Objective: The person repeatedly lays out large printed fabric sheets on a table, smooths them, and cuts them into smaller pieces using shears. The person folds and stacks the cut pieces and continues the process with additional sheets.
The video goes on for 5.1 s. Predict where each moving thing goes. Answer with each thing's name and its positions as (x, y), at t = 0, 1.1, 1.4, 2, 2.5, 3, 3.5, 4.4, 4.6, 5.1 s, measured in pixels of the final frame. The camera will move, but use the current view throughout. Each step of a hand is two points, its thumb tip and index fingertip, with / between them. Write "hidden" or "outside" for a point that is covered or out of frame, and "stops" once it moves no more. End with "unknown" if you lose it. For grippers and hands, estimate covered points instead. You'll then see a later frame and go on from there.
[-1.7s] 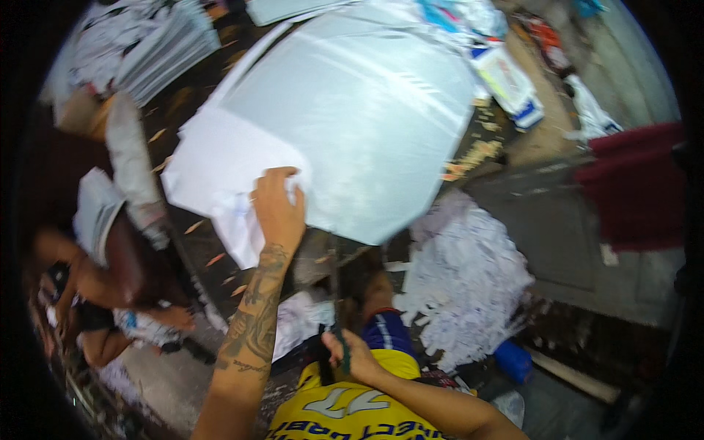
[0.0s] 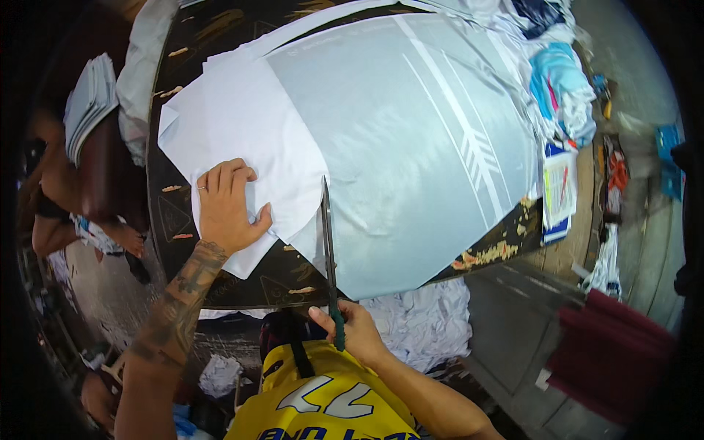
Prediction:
large green-handled shears: (331, 264) (340, 185) (341, 178) (313, 138) (390, 170) (471, 275) (468, 304) (446, 297) (489, 319) (554, 251)
pale grey fabric with white chevron stripes: (401, 154) (410, 134) (410, 134) (410, 134) (410, 134) (414, 140) (376, 152) (367, 150) (367, 151) (425, 168)
white fabric offcut with long strip: (236, 143) (235, 142) (237, 146) (235, 148) (201, 82) (535, 227) (535, 227) (535, 227) (535, 227) (538, 236)
left hand: (262, 208)/(251, 176) (269, 215)/(253, 184) (271, 217)/(256, 187) (273, 217)/(258, 187) (208, 57)/(189, 47) (435, 263)/(419, 224) (376, 245)/(379, 219) (300, 247)/(271, 217) (349, 241)/(328, 206) (534, 214)/(534, 208)
right hand: (309, 312)/(331, 331) (335, 227)/(363, 240) (338, 222)/(368, 235) (304, 178)/(341, 199) (391, 214)/(410, 231) (456, 302)/(459, 315) (468, 336)/(471, 337) (447, 331)/(451, 325) (477, 336)/(482, 336) (537, 258)/(536, 272)

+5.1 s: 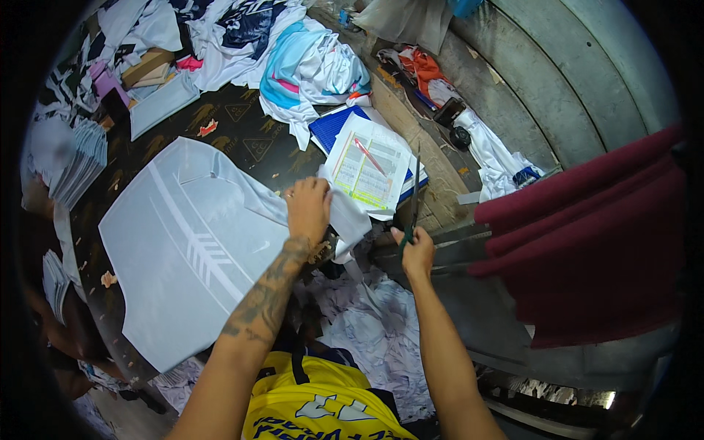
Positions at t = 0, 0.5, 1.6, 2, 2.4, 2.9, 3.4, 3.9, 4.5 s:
large green-handled shears: (414, 209) (391, 181) (293, 335) (276, 331) (262, 317) (222, 276) (190, 233) (169, 200) (321, 217)
pale grey fabric with white chevron stripes: (192, 242) (195, 233) (187, 249) (191, 252) (192, 252) (183, 242) (182, 237) (181, 236) (205, 252)
left hand: (332, 200)/(327, 194) (332, 180)/(327, 189) (235, 326)/(229, 317) (237, 330)/(230, 316) (238, 332)/(230, 318) (237, 337)/(231, 320) (232, 338)/(231, 325) (229, 334)/(231, 331) (177, 160)/(173, 151)
right hand: (394, 231)/(410, 245) (375, 202)/(384, 211) (312, 369)/(326, 355) (287, 368)/(305, 357) (275, 360)/(299, 359) (232, 319)/(261, 327) (195, 270)/(220, 281) (169, 230)/(195, 241) (325, 232)/(338, 224)

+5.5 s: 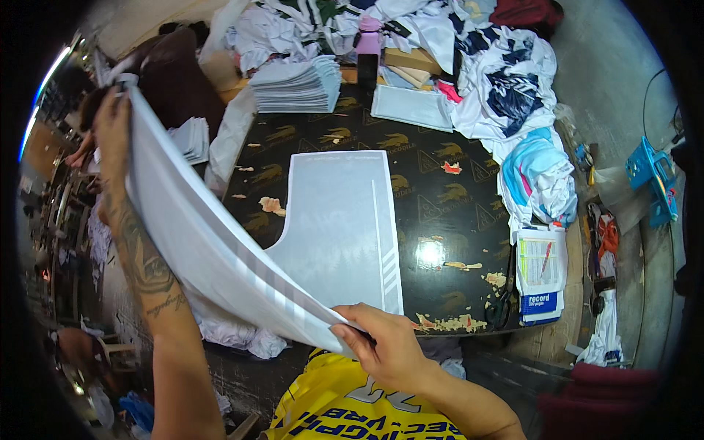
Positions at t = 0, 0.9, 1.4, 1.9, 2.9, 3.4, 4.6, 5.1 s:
pale grey fabric with white chevron stripes: (225, 258) (348, 248) (342, 238) (342, 251) (369, 227) (437, 233) (277, 39) (291, 71)
left hand: (131, 98)/(126, 88) (360, 153)/(358, 143) (347, 335)/(348, 313) (287, 255)/(284, 250) (395, 183)/(401, 174) (379, 264)/(379, 254) (241, 53)/(236, 51) (263, 140)/(260, 142)
right hand: (339, 330)/(342, 323) (395, 333)/(399, 334) (408, 319)/(415, 307) (391, 241)/(392, 230) (417, 268)/(419, 272) (465, 300)/(467, 289) (324, 48)/(340, 33) (350, 90)/(358, 93)

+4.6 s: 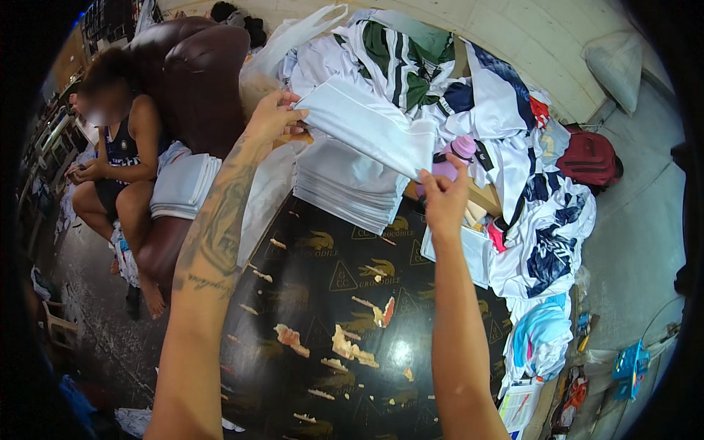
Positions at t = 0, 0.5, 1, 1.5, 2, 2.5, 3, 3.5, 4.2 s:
pale grey fabric with white chevron stripes: (365, 126) (354, 165) stops
navy printed fabric sheet with number 24: (547, 251) (547, 251) (547, 251) (557, 262) outside (331, 382) (349, 380) (364, 358) (389, 354)
navy printed fabric section with black waistband: hidden hidden hidden hidden hidden (153, 415) outside (270, 406) (271, 394)
left hand: (306, 117)/(298, 104) (291, 238)/(285, 237) (396, 349)/(393, 322) (396, 349)/(393, 319) (299, 415)/(314, 405) (177, 426)/(170, 412) (244, 377)/(223, 349) (322, 254)/(305, 222) outside
right hand: (421, 177)/(444, 161) (418, 231)/(424, 232) (511, 287)/(518, 286) (540, 310)/(543, 303) outside (506, 388)/(496, 376) outside/(414, 434) (435, 382)/(458, 361) outside

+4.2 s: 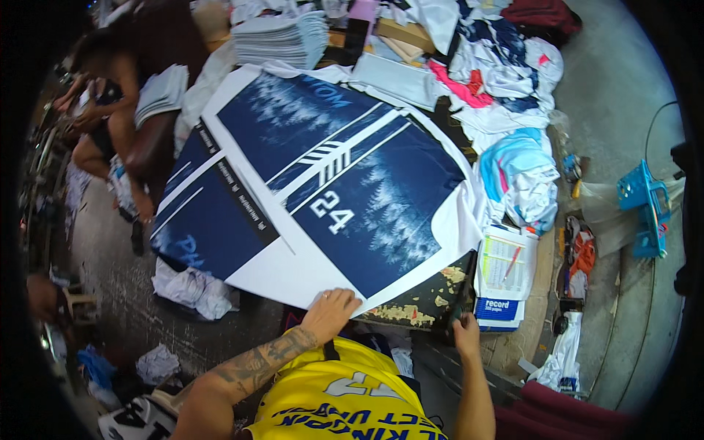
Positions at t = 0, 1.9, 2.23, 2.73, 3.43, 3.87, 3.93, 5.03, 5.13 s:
large green-handled shears: (464, 297) (337, 271) (305, 234) (275, 192) (241, 142) (311, 183) (377, 200) hidden hidden
navy printed fabric sheet with number 24: (330, 176) (344, 180) (351, 178) (353, 183) (343, 158) stops
navy printed fabric section with black waistband: (209, 214) (213, 221) (214, 225) (223, 238) (198, 192) (253, 239) (262, 245) (431, 350) (454, 222)
left hand: (348, 320)/(357, 307) (354, 338)/(354, 328) (350, 330)/(353, 323) (358, 317)/(363, 325) (202, 140)/(195, 140) (190, 240)/(172, 230) (176, 235)/(155, 224) (276, 227)/(296, 217) (280, 43)/(306, 26)
right hand: (447, 321)/(454, 322) (334, 301)/(364, 307) (297, 257)/(329, 272) (261, 211)/(294, 226) (218, 140)/(242, 157) (298, 205)/(322, 219) (355, 225)/(373, 241) unknown

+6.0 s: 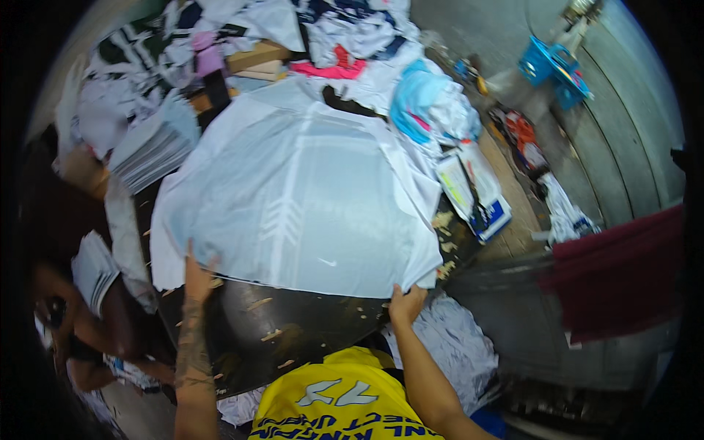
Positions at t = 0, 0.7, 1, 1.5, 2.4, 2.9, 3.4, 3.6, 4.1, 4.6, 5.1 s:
navy printed fabric sheet with number 24: (308, 192) (393, 163) (337, 141) (356, 310) (251, 243) (242, 205) (280, 247) (286, 260) (290, 250) (275, 255) (289, 256)
navy printed fabric section with black waistband: (299, 203) (383, 218) (336, 181) (376, 332) (259, 267) (240, 230) (280, 254) (285, 265) (277, 252) (261, 253) (285, 254)
left hand: (215, 263)/(189, 238) (162, 292)/(153, 286) (115, 365)/(114, 363) outside unknown

